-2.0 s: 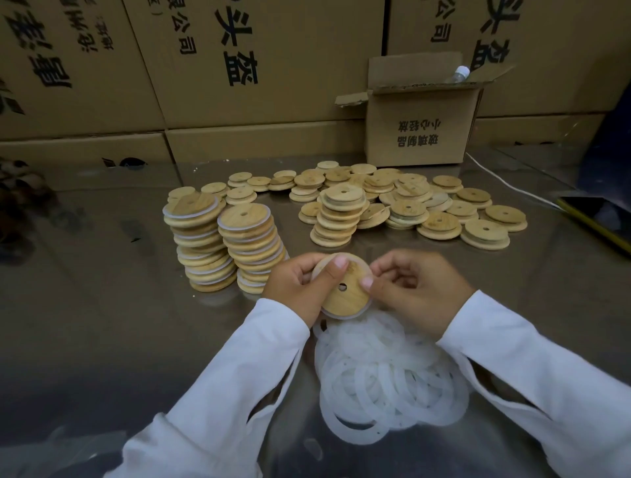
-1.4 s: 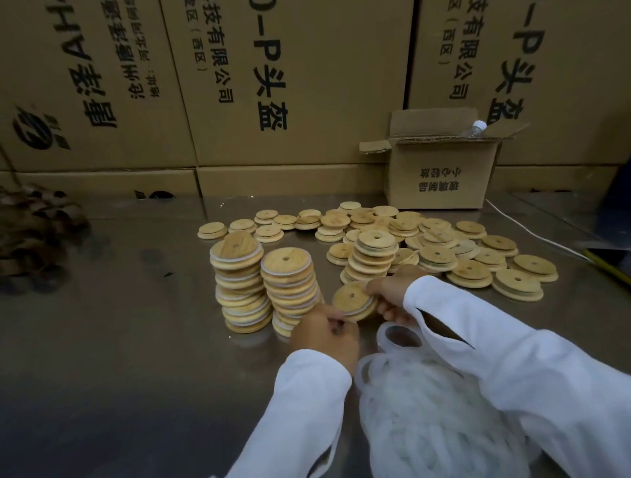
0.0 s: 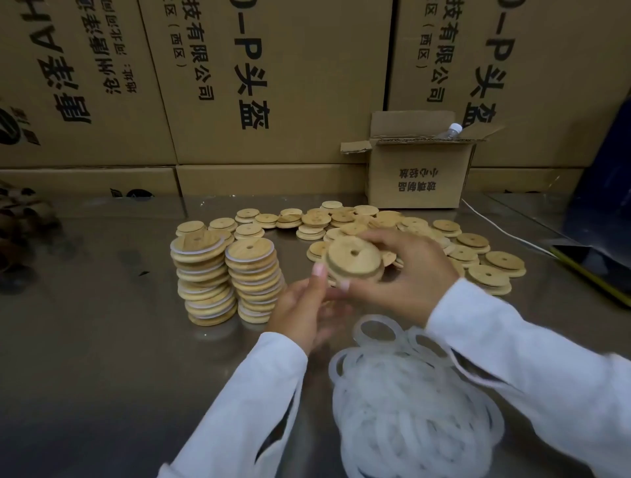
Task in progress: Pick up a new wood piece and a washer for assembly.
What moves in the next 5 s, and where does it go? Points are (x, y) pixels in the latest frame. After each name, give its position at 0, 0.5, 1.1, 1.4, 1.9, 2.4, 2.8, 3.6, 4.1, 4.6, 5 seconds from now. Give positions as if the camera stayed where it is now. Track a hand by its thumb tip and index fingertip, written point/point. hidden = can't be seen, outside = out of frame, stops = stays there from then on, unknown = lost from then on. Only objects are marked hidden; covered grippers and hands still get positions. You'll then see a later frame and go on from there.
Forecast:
pale wooden lid: (354, 259) (354, 296) (363, 303) (358, 301) (389, 322) (389, 325) (395, 326) (388, 320) (388, 314) (380, 307) (375, 305)
translucent white washer: hidden (435, 343) (427, 303) (394, 307) (392, 328) (388, 323) (394, 323) (389, 316) (391, 313) (381, 304) (376, 303)
left hand: (329, 265)/(341, 279) (339, 290)/(353, 292) (357, 287)/(366, 282) (350, 289)/(362, 276) (372, 296)/(394, 297) (380, 302)/(398, 298) (381, 306)/(402, 299) (371, 296)/(392, 298) (390, 320)/(392, 299) (373, 303)/(386, 291) (369, 299)/(379, 287)
right hand: (336, 279)/(347, 234) (431, 324)/(427, 318) (432, 290)/(438, 288) (416, 307)/(414, 303) (395, 300)/(401, 303) (396, 300)/(399, 299) (404, 293)/(407, 297) (402, 294)/(403, 297) (408, 294)/(410, 300) (402, 290)/(406, 297) (398, 292)/(401, 301)

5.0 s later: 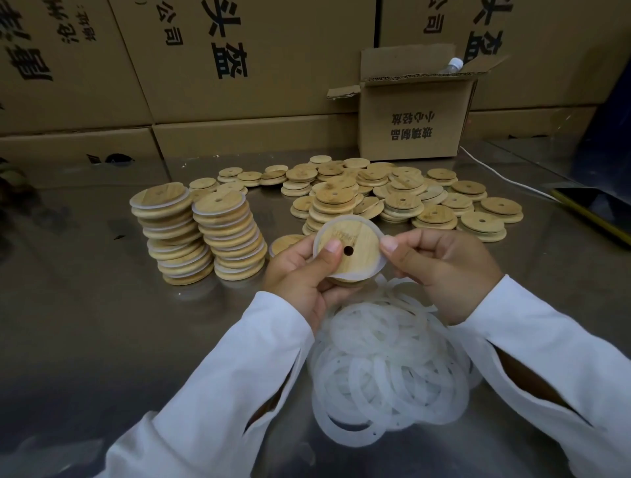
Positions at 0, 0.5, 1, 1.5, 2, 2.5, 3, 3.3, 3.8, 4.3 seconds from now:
pale wooden lid: (348, 251) (339, 254) (348, 256) (345, 250) (357, 260) (350, 278) (343, 272) (348, 274) (348, 272) (350, 268)
translucent white washer: (349, 249) (340, 254) (351, 257) (346, 250) (360, 261) (354, 278) (347, 274) (351, 275) (349, 272) (351, 268)
left hand: (341, 245)/(355, 233) (333, 246)/(344, 233) (370, 266)/(353, 242) (348, 258)/(337, 244) (357, 269)/(351, 240) (357, 265)/(364, 254) (345, 258)/(352, 246) (355, 263)/(355, 251) (349, 259)/(351, 256) (349, 257)/(348, 250)
right hand: (375, 238)/(377, 247) (363, 254)/(371, 262) (374, 247)/(379, 257) (372, 261)/(380, 269) (386, 250)/(388, 260) (374, 256)/(378, 262) (371, 252)/(377, 260) (374, 252)/(380, 259) (372, 255)/(373, 257) (380, 245)/(382, 256)

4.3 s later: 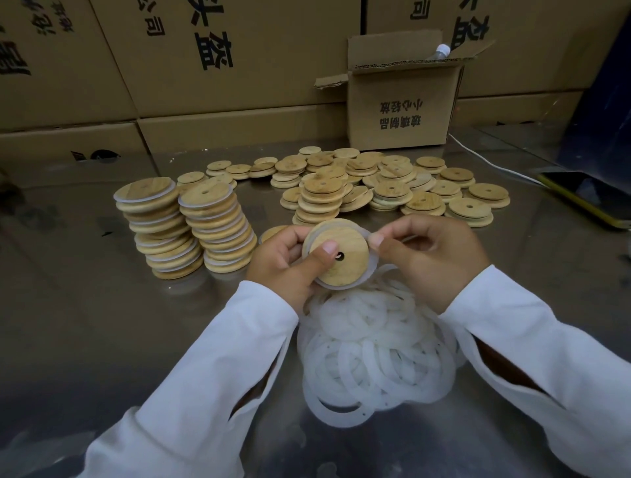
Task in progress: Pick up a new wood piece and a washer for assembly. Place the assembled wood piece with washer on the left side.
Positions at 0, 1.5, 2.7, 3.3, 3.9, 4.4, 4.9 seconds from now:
pale wooden lid: (338, 255) (281, 228) stops
translucent white washer: (339, 255) (281, 228) stops
darker wooden lid: (323, 184) (323, 184) (323, 184) (323, 184) (327, 177) (333, 247) (323, 244)
left hand: (337, 244)/(336, 237) (271, 215)/(270, 215) (279, 229)/(275, 240) (331, 233)/(332, 233) (322, 224)/(319, 222) (339, 222)/(344, 226) (324, 229)/(330, 219)
right hand: (367, 231)/(368, 241) (371, 246)/(364, 240) (365, 249)/(358, 248) (336, 198)/(328, 193) (305, 188)/(328, 158) (327, 274)/(340, 185) (385, 266)/(381, 263)

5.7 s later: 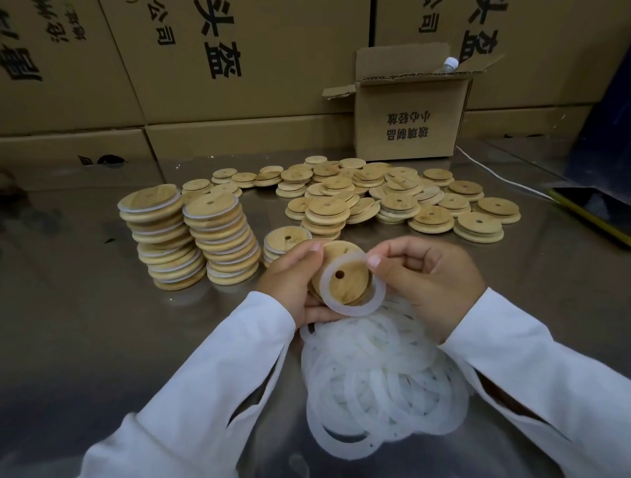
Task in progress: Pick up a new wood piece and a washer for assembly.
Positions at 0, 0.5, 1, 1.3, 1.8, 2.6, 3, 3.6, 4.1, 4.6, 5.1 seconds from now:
darker wooden lid: (339, 273) (352, 273) (361, 270) (360, 269) (360, 266) (358, 263) (356, 255) (363, 258) (356, 256) (367, 269) (353, 278)
translucent white washer: (352, 284) (358, 272) (361, 267) (359, 266) (361, 263) (360, 259) (360, 251) (366, 254) (358, 253) (369, 268) (358, 279)
left hand: (322, 243)/(342, 243) (359, 246)/(364, 245) (354, 248)/(377, 235) (353, 251)/(374, 237) (342, 243)/(368, 235) (337, 239)/(361, 238) (332, 231)/(355, 231) (342, 233)/(368, 233) (336, 236)/(358, 236) (356, 262)/(365, 244) (369, 261)/(374, 253)
right hand: (361, 260)/(363, 262) (372, 247)/(373, 248) (376, 238)/(382, 235) (370, 242)/(379, 240) (379, 238)/(381, 240) (381, 240)/(377, 248) (382, 233)/(382, 240) (384, 235)/(387, 235) (384, 248)/(385, 249) (392, 252)/(388, 255) (374, 250)/(378, 259)

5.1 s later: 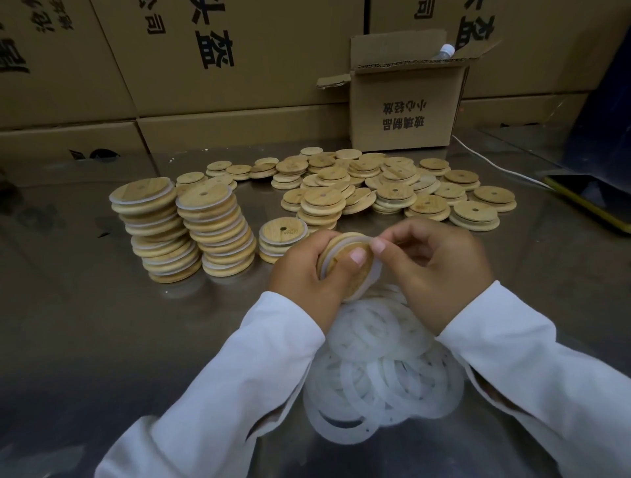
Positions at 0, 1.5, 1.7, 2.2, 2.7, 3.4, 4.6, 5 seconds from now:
left hand: (364, 249)/(369, 241) (358, 249)/(362, 240) (358, 248)/(363, 240) (351, 252)/(357, 245) (345, 247)/(351, 246) (341, 244)/(353, 238) (341, 243)/(351, 236) (346, 241)/(353, 234)

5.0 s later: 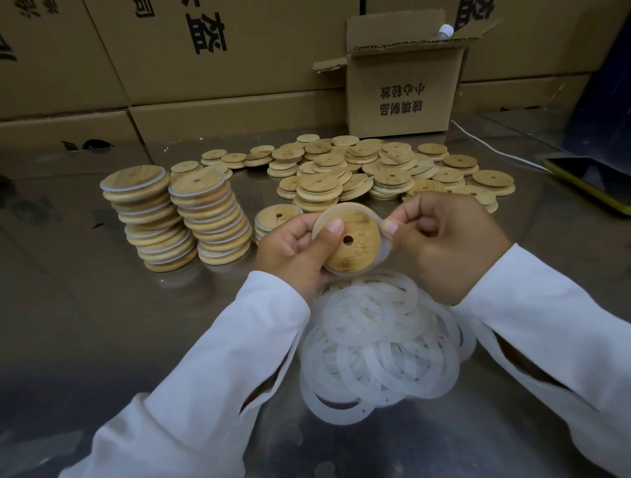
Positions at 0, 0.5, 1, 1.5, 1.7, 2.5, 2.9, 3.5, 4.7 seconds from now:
right hand: (375, 219)/(379, 228) (376, 223)/(380, 231) (375, 221)/(377, 228) (371, 250)/(367, 232) (366, 247)/(368, 225) (369, 243)/(403, 232) (373, 238)/(420, 228) stops

